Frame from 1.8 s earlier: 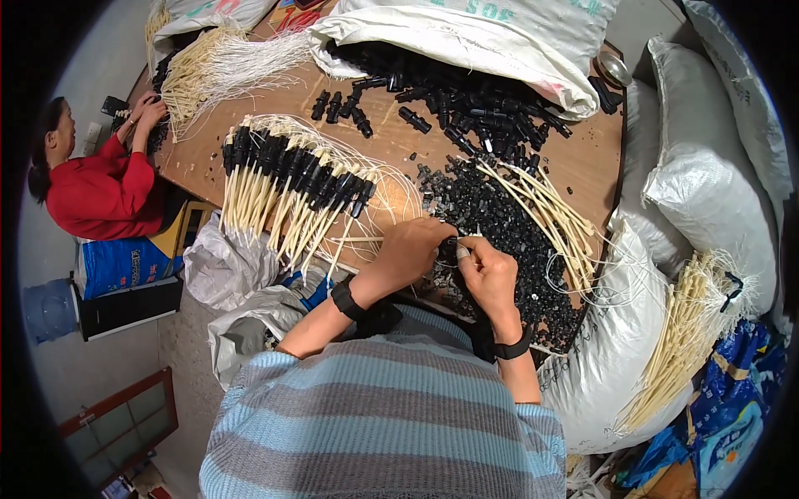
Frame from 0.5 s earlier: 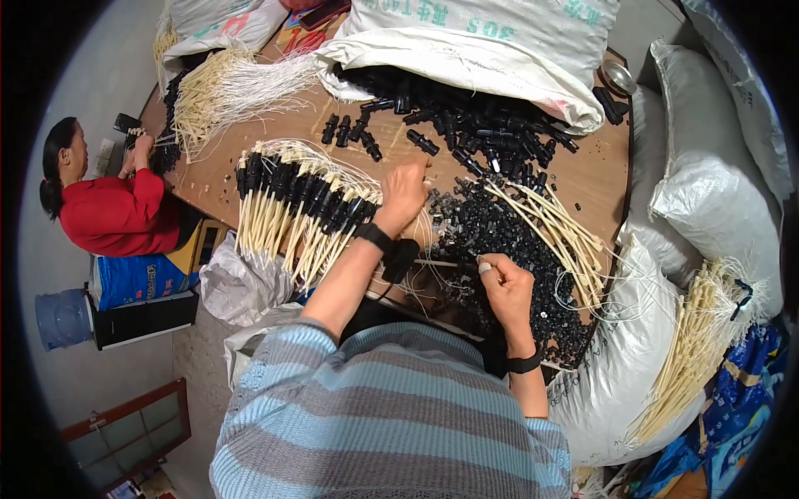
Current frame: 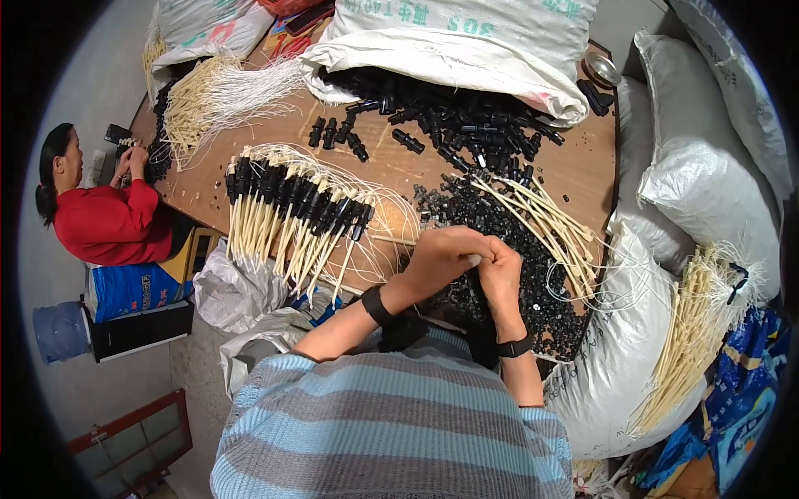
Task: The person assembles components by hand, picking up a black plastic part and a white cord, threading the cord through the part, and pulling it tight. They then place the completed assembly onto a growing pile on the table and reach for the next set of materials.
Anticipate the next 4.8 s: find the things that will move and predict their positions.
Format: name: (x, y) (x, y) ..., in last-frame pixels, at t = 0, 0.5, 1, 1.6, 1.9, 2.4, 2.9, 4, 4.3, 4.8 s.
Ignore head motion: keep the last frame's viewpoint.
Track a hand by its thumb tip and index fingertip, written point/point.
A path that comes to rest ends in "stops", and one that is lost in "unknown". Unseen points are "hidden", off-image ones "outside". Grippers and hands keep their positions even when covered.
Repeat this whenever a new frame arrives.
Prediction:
black plastic fitting assembled on a cream rod with cord: (451, 261) (457, 261) (458, 259) (453, 271) (357, 214) hidden hidden hidden hidden hidden
black plastic tube fitting: (454, 158) (454, 158) (454, 158) (454, 158) (454, 158) (457, 166) (443, 187) (442, 245) (439, 250) (451, 261)
cream plastic rod with white cord: hidden hidden hidden hidden hidden (510, 207) (502, 204) (465, 228) (458, 243) (460, 257)
left hand: (474, 257)/(484, 253) (455, 249)/(462, 238) (453, 257)/(466, 244) (442, 272)/(453, 262) (354, 215)/(353, 204) (447, 171)/(462, 157) (436, 199)/(453, 184) (446, 245)/(454, 240) (427, 261)/(444, 242) (435, 265)/(453, 250)
right hand: (477, 249)/(468, 244) (469, 251)/(470, 244) (483, 259)/(479, 249) (458, 272)/(467, 266) (484, 242)/(490, 221) (533, 234)/(536, 226) (528, 244)/(529, 235) (456, 274)/(458, 256) (469, 269)/(469, 263) (467, 266)/(467, 258)

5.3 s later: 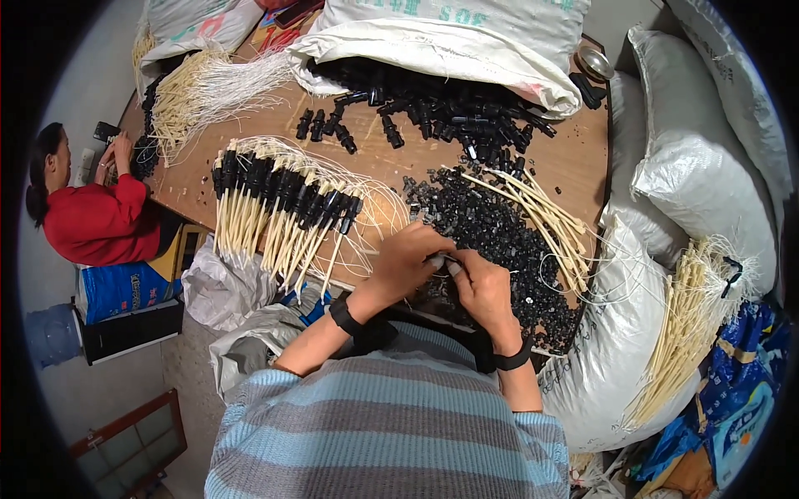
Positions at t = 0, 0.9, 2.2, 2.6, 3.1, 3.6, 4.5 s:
black plastic tube fitting: (441, 259) (452, 257) (449, 252) (443, 253) (452, 260) (462, 268) (456, 250)
cream plastic rod with white cord: (440, 252) (419, 254) (495, 256) (466, 254) (425, 251) (381, 248) (378, 232)
left hand: (435, 263)/(449, 247) (398, 184)/(400, 171) (448, 239)/(454, 233) (440, 239)/(445, 234) (442, 246)/(446, 244) (453, 267)/(471, 246) (447, 251)/(465, 233)
right hand: (454, 265)/(456, 256) (466, 257)/(465, 251) (463, 245)/(461, 237) (458, 255)/(459, 247) (455, 267)/(454, 257) (484, 263)/(481, 248) (466, 257)/(468, 247)

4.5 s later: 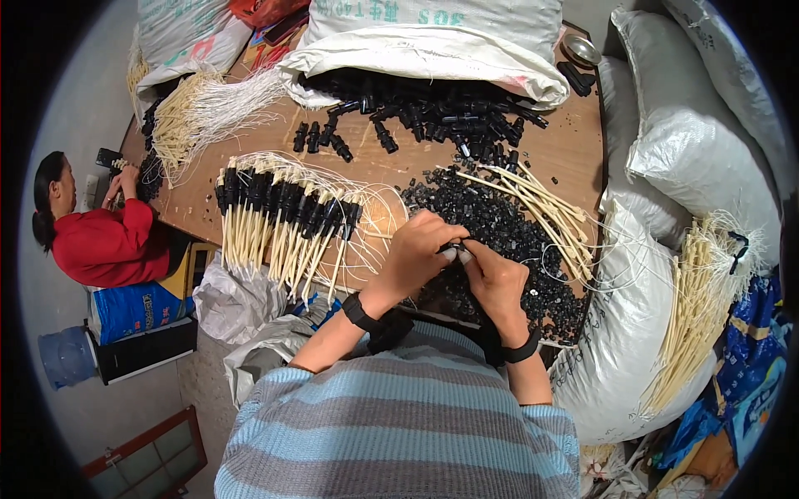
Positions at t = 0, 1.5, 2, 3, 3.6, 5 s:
black plastic tube fitting: (454, 247) (324, 209) hidden hidden hidden hidden
cream plastic rod with white cord: (377, 236) (333, 263) hidden hidden hidden hidden
black plastic tube fitting: (386, 137) (386, 137) hidden hidden (408, 222) (434, 233)
cream plastic rod with white cord: hidden hidden (517, 190) (536, 284) (426, 207) (459, 220)
left hand: (447, 249)/(462, 230) (329, 216)/(323, 195) (398, 154)/(408, 145) (436, 242)/(454, 234) (416, 232)/(420, 217) (435, 249)/(443, 230)
right hand: (466, 253)/(467, 244) (455, 248)/(458, 225) (546, 215)/(551, 208) (471, 257)/(467, 244) (506, 255)/(508, 242) (471, 254)/(468, 246)

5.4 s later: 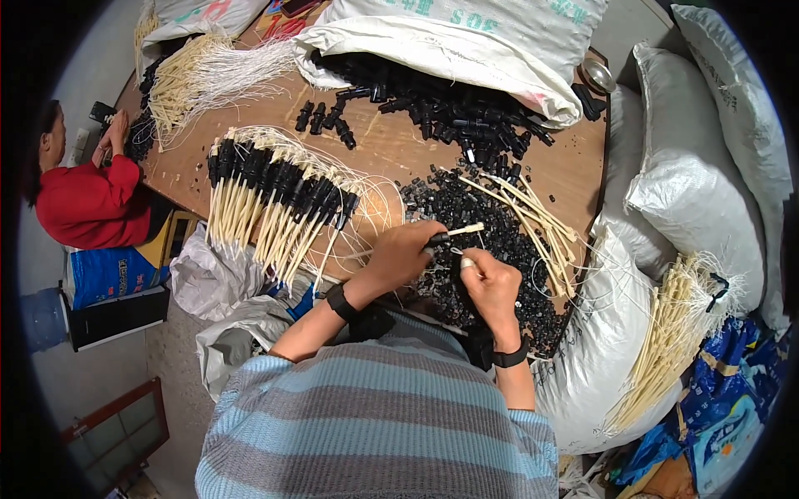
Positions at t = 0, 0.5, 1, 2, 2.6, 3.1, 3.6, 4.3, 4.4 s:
black plastic tube fitting: (437, 238) (439, 250) (440, 265) (446, 260) (459, 251) (451, 246) (443, 243) (432, 240) (427, 239)
cream plastic rod with white cord: (459, 231) (459, 248) (371, 252) (414, 259) hidden hidden (470, 240) (339, 248) (336, 250)
left hand: (430, 255)/(443, 235) (423, 258)/(442, 241) (426, 261)/(449, 245) (394, 189)/(401, 174) (450, 241)/(479, 221) (444, 239)/(447, 230) (435, 247)/(450, 230) (418, 247)/(426, 235) (415, 244)/(424, 232)
right hand: (467, 261)/(465, 252) (464, 260)/(462, 253) (456, 266)/(454, 254) (460, 257)/(457, 252) (459, 242)/(455, 243) (455, 243)/(455, 241) (467, 259)/(459, 240) (436, 245)/(440, 237) (432, 244)/(436, 234)

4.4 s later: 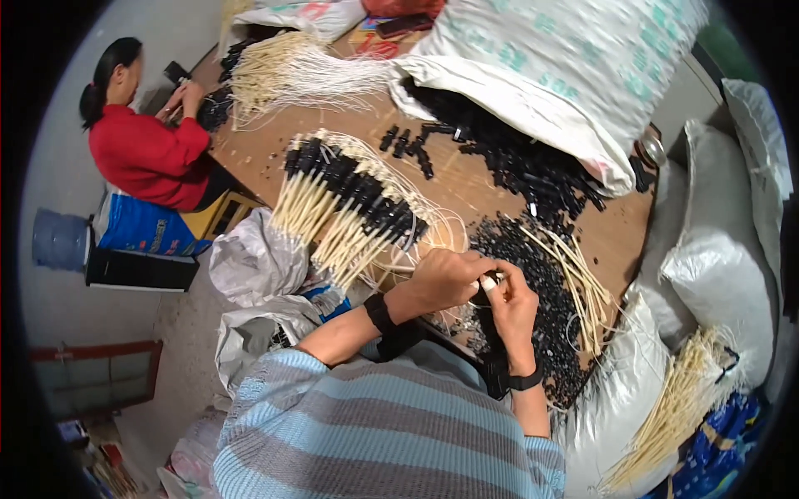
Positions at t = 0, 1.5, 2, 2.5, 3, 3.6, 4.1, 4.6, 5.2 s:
black plastic tube fitting: hidden (502, 210) (500, 224) (504, 278) (470, 241) (500, 277) (495, 271) (496, 290) (494, 296)
cream plastic rod with white cord: hidden (551, 256) (535, 256) (516, 286) (496, 235) (527, 272) (513, 276) (433, 258) (466, 285)
left hand: (473, 279)/(485, 270) (492, 211)/(511, 201) (494, 231)/(514, 216) (493, 273)/(517, 273) (467, 252)/(474, 240) (498, 288)/(506, 281) (477, 272)/(500, 265) (483, 290)/(510, 279) (468, 227)/(476, 220)
right hand: (488, 282)/(493, 274) (580, 289)/(586, 283) (552, 293)/(553, 278) (520, 301)/(524, 287) (583, 319)/(578, 324) (512, 299)/(512, 288) (519, 295)/(519, 287) (504, 296)/(506, 286) (510, 298)/(509, 295)

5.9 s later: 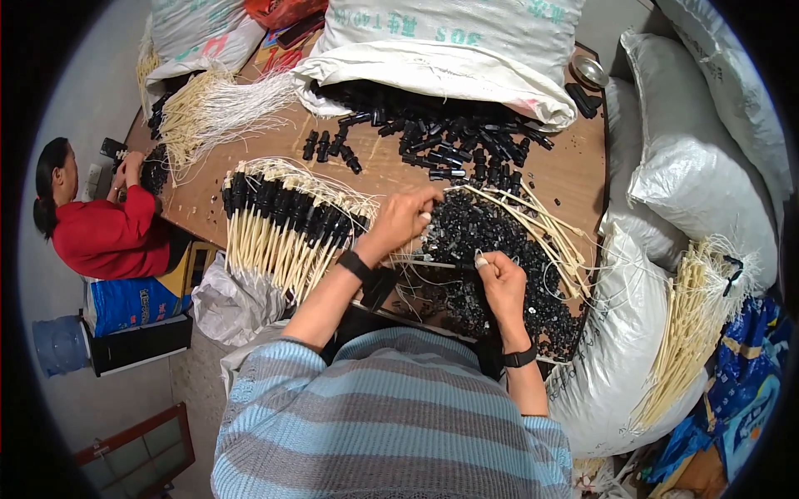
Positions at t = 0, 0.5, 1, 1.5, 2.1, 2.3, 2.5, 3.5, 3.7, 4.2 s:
black plastic tube fitting: (464, 266) (461, 267) (463, 264) (457, 251) (459, 254) (453, 248) (467, 262) (298, 190) (265, 182) hidden
cream plastic rod with white cord: (432, 263) (427, 263) (430, 261) (393, 248) (390, 247) (386, 246) hidden hidden hidden hidden
left hand: (420, 210)/(433, 198) (411, 208)/(422, 193) (408, 207)/(416, 195) (461, 245)/(466, 231) (457, 246)/(464, 237) (454, 241)/(459, 234) (459, 264)/(478, 244) (298, 199)/(295, 181) (278, 186)/(261, 165) (441, 183)/(452, 163)
right hand: (478, 260)/(476, 263) (475, 260)/(474, 265) (475, 257)/(473, 260) (467, 249)/(464, 251) (467, 252)/(465, 246) (468, 253)/(468, 249) (486, 259)/(484, 252) (460, 236)/(464, 214) (440, 251)/(441, 230) (552, 234)/(556, 233)

